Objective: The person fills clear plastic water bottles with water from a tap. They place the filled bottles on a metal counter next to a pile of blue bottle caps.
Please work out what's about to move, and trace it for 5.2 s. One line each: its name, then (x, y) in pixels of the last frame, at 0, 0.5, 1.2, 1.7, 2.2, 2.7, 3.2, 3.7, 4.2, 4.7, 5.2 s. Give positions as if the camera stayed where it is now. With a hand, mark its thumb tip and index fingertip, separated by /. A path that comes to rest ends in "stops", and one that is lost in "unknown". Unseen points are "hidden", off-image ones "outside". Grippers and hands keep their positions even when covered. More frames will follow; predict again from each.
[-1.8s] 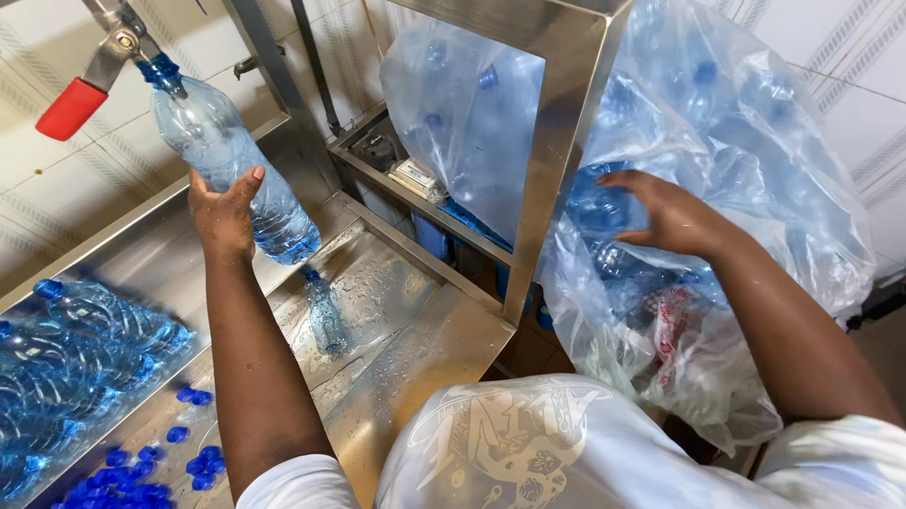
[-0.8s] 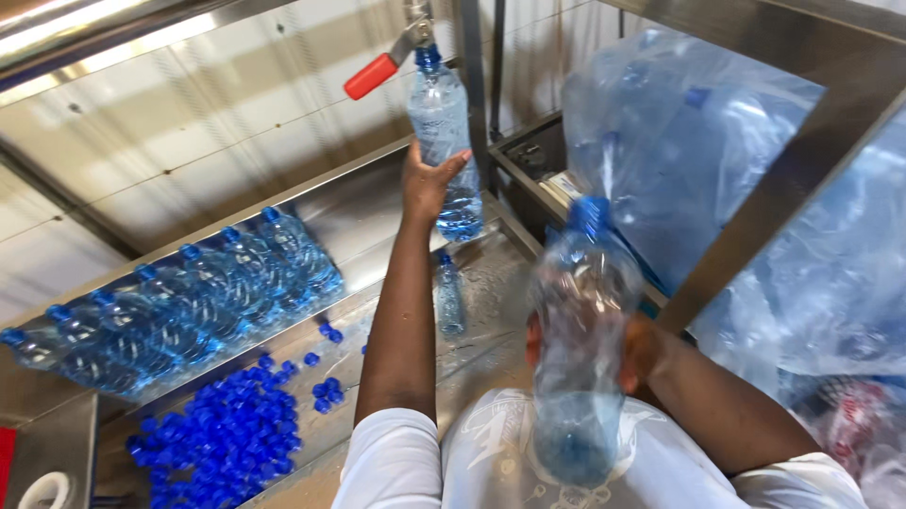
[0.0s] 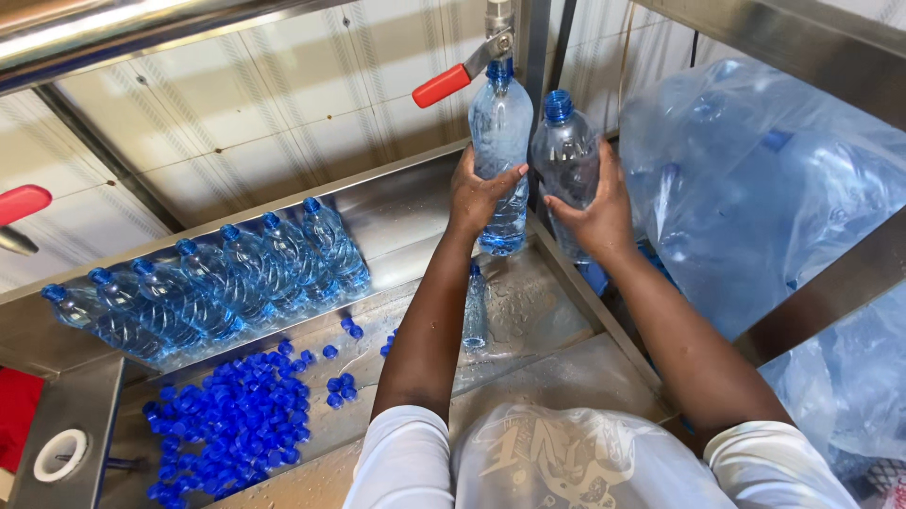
large clear plastic bottle: (501, 158) (468, 175) (471, 169) (388, 217) (367, 228) stops
large clear plastic bottle: (569, 177) (543, 147) (545, 151) (512, 164) (522, 169) (504, 158) (496, 159) (494, 167) (493, 166) (488, 162) (490, 156)
large translucent plastic bag of bottles: (849, 375) (849, 375) (849, 375) (849, 375) (849, 375) (849, 375) outside outside outside (888, 385) (888, 385)
left hand: (531, 173)/(496, 153) (496, 195)/(458, 169) (493, 192)/(452, 159) (416, 212)/(361, 204) (388, 226)/(334, 235) (543, 160)/(498, 135) (516, 140)/(480, 117) (517, 133)/(481, 107) (516, 134)/(477, 111) (507, 138)/(473, 114) (521, 138)/(469, 117)
right hand: (545, 202)/(599, 134) (525, 180)/(558, 112) (528, 187)/(567, 122) (486, 184)/(517, 144) (496, 197)/(527, 147) (487, 230)/(533, 159) (847, 433)/outside outside outside (892, 378)/outside outside

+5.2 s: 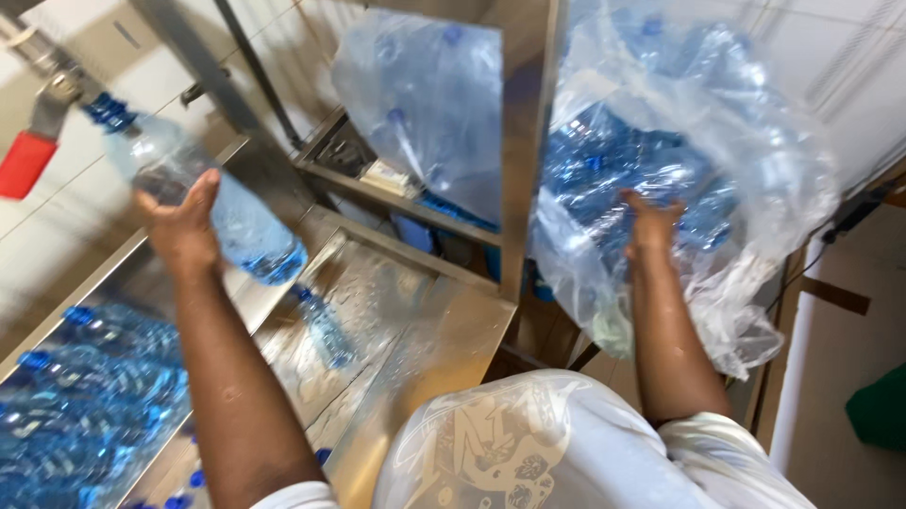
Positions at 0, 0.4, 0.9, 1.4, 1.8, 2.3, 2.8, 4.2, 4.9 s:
large clear plastic bottle: (202, 195) (208, 188) (223, 196) (217, 193) (219, 189) (217, 192) (217, 216) (184, 290) (184, 305)
large clear plastic bottle: (637, 205) (605, 271) (373, 209) (305, 171) (294, 156) (285, 152) (266, 148) (229, 191) (238, 189)
left hand: (218, 163)/(148, 167) (225, 162)/(137, 174) (231, 169)/(150, 176) (234, 177)/(172, 172) (234, 174)/(172, 168) (231, 177)/(182, 161) (239, 200)/(169, 184) (193, 265)/(110, 291) (222, 269)/(171, 322)
right hand: (620, 189)/(682, 201) (555, 273)/(629, 238) (370, 260)/(391, 181) (308, 221)/(329, 140) (299, 206)/(311, 125) (302, 199)/(300, 121) (290, 190)/(274, 118) (219, 243)/(230, 191) (242, 240)/(239, 173)

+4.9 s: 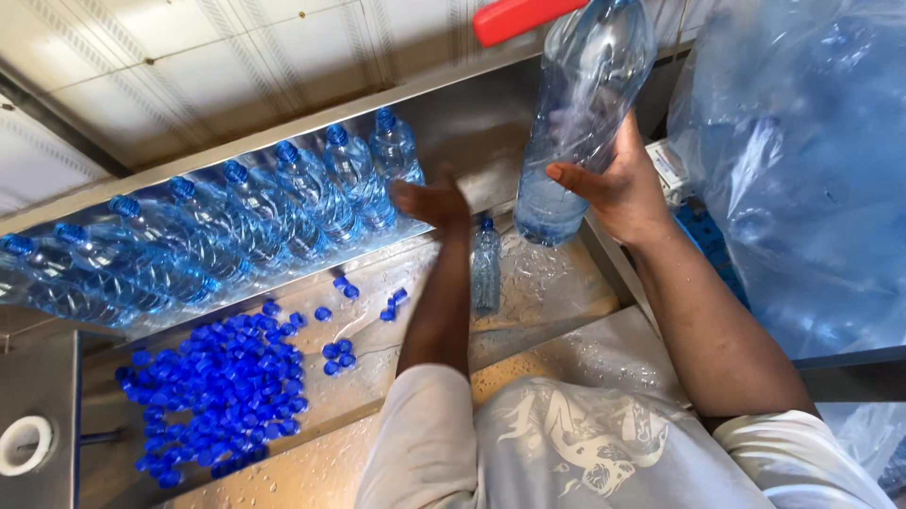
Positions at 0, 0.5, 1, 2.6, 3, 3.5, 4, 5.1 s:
large clear plastic bottle: (580, 120) (577, 155) (593, 200) (486, 172) (505, 159) (526, 140) (513, 113) (545, 140)
large clear plastic bottle: hidden hidden hidden hidden hidden hidden outside (678, 190)
small clear plastic bottle: (486, 266) (421, 255) hidden hidden hidden hidden hidden (284, 378)
left hand: (455, 159)/(387, 179) (443, 300)/(435, 253) (339, 304)/(263, 276) (506, 121)/(487, 117) (534, 118)/(514, 118) (551, 118)/(502, 81) (552, 117)/(459, 88) (604, 156)/(522, 102)
right hand: (545, 176)/(590, 101) (559, 161)/(593, 99) (581, 152)/(590, 169) outside outside outside outside (623, 252)/(686, 178)

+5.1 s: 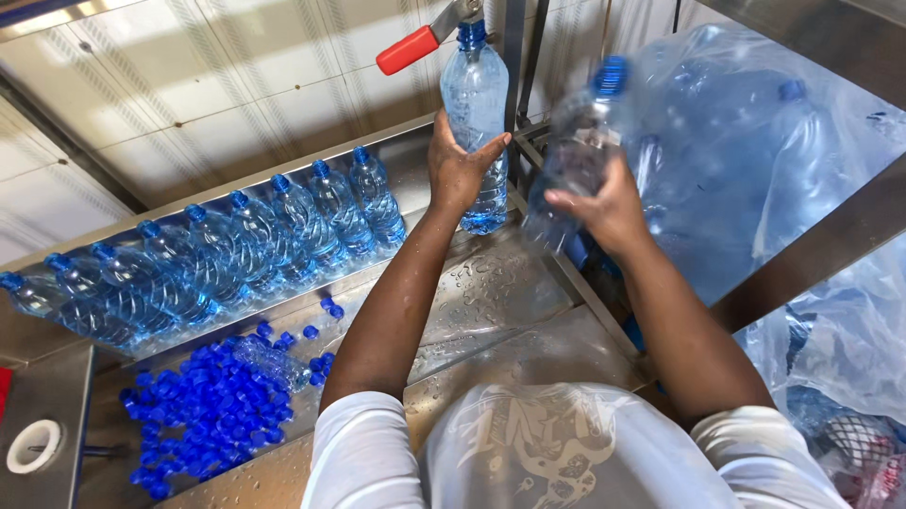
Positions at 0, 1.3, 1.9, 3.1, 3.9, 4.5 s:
large clear plastic bottle: (476, 130) (457, 129) (427, 177) hidden hidden hidden
large clear plastic bottle: (578, 158) (532, 121) (486, 130) (482, 124) (479, 172) (479, 165)
large translucent plastic bag of bottles: (835, 361) (835, 361) (835, 361) (835, 361) outside outside
left hand: (517, 135)/(457, 106) (480, 162)/(431, 118) (460, 180)/(411, 157) (524, 120)/(462, 92) (493, 104)/(486, 107) (489, 113)/(481, 111)
right hand: (544, 209)/(586, 151) (513, 158)/(544, 102) (454, 164)/(484, 124) (503, 237)/(560, 171) outside outside

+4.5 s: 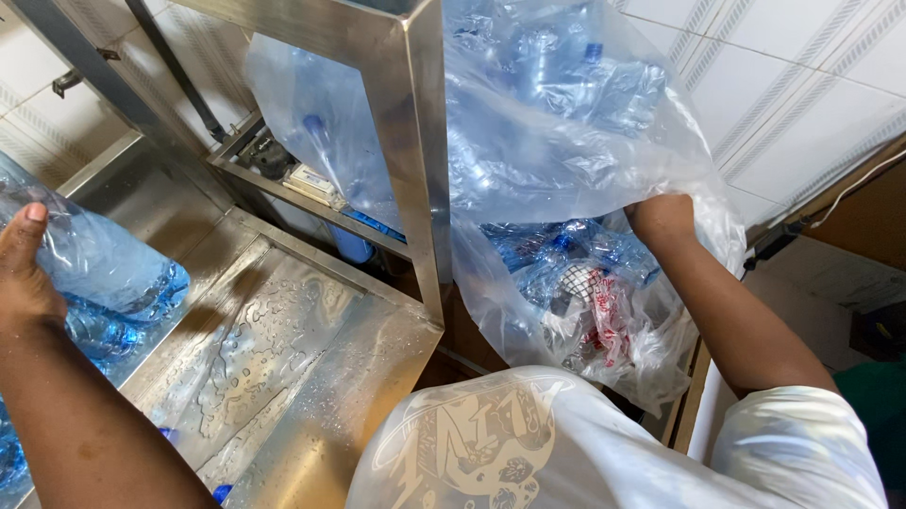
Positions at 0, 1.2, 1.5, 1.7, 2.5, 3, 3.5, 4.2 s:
large clear plastic bottle: (88, 252) (42, 213) (49, 214) (37, 223) (43, 215) (45, 215) (54, 220) (12, 264)
large clear plastic bottle: hidden (574, 328) (347, 286) (229, 259) (176, 195) (154, 182) (138, 150) (103, 187)
large translucent plastic bag of bottles: (587, 198) (490, 269) stops
left hand: (37, 192)/(42, 188) (66, 181)/outside (77, 183)/outside (67, 193)/outside (79, 197)/(11, 181) (86, 195)/(16, 181) (85, 194)/(23, 177) (56, 248)/outside
right hand: (623, 193)/(628, 180) (585, 372)/(563, 292) (350, 334)/(341, 230) (235, 272)/(220, 207) (162, 239)/(174, 172) (164, 229)/(165, 146) (174, 203)/(155, 114) (115, 232)/(85, 138)

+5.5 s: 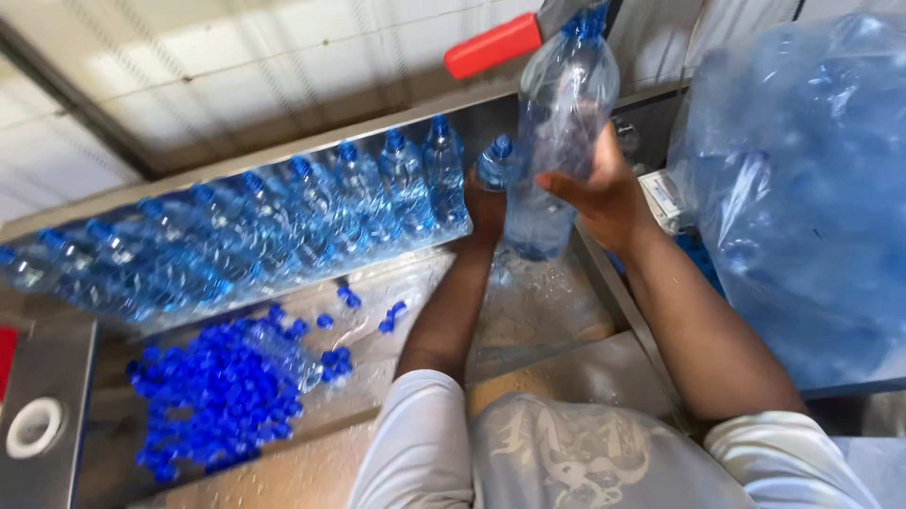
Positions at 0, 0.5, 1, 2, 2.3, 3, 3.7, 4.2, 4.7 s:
large clear plastic bottle: (493, 173) (484, 149) hidden hidden hidden hidden hidden hidden (466, 279)
large clear plastic bottle: (558, 139) (565, 144) (550, 130) (523, 161) (503, 163) (507, 143) (535, 143) (513, 118) (533, 131)
large translucent plastic bag of bottles: (871, 474) (871, 474) (871, 474) outside outside outside stops
left hand: (526, 163)/(490, 152) (509, 168)/(454, 142) (573, 122)/(542, 109) (553, 110)/(527, 73) (528, 109)/(505, 96) (541, 96)/(506, 80) (568, 100)/(511, 63) (562, 98)/(507, 78) (600, 128)/(512, 77)
right hand: (531, 191)/(564, 120) (538, 197)/(569, 127) (515, 184)/(578, 106) outside outside outside outside outside outside/(598, 319)

